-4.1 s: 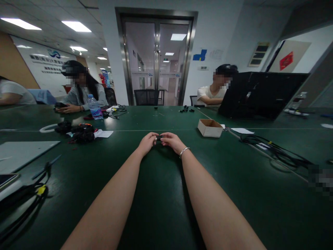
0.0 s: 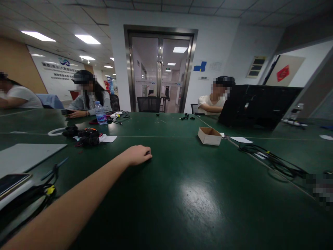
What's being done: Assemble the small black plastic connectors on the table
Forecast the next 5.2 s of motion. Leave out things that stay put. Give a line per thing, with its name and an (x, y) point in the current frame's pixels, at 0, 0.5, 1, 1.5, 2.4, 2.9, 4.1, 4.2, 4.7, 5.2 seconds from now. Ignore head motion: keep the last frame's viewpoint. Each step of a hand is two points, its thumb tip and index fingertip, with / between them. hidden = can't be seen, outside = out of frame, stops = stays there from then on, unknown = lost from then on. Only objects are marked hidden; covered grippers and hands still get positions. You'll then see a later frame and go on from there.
small black plastic connector with metal tip: (148, 153) (160, 148) (160, 145) (162, 148) (164, 146) (164, 144) (164, 145) stops
left hand: (153, 156)/(150, 157) (165, 149)/(162, 152) (164, 146)/(161, 148) (162, 144)/(162, 145) (161, 143)/(161, 144) (160, 143)/(161, 144) (161, 143)/(161, 145) (161, 143)/(161, 145) (161, 141)/(160, 149) (158, 140)/(158, 152)

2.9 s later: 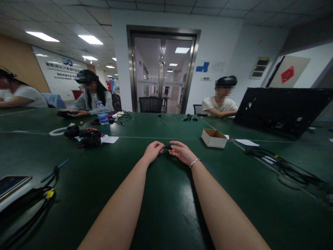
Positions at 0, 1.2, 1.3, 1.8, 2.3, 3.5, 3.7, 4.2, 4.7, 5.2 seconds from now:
left hand: (163, 145)/(163, 147) (164, 145)/(164, 147) (164, 145)/(164, 148) (164, 143)/(163, 152) (161, 143)/(161, 155) (166, 149)/(164, 142) (165, 147)/(164, 143) (163, 146)/(166, 144) stops

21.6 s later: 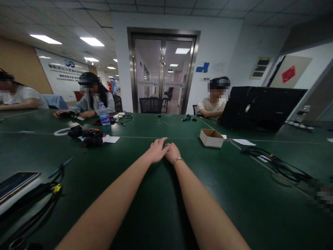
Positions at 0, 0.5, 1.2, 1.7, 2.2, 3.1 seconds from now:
small black plastic connector with metal tip: (179, 156) (167, 148) (168, 148) (165, 146) stops
left hand: (168, 147)/(167, 139) (162, 147)/(164, 146) (164, 147)/(165, 147) (162, 146)/(164, 146) (162, 145)/(163, 146) (161, 141)/(161, 152)
right hand: (165, 150)/(163, 149) (162, 151)/(166, 150) (166, 152)/(164, 148) (167, 150)/(165, 144) stops

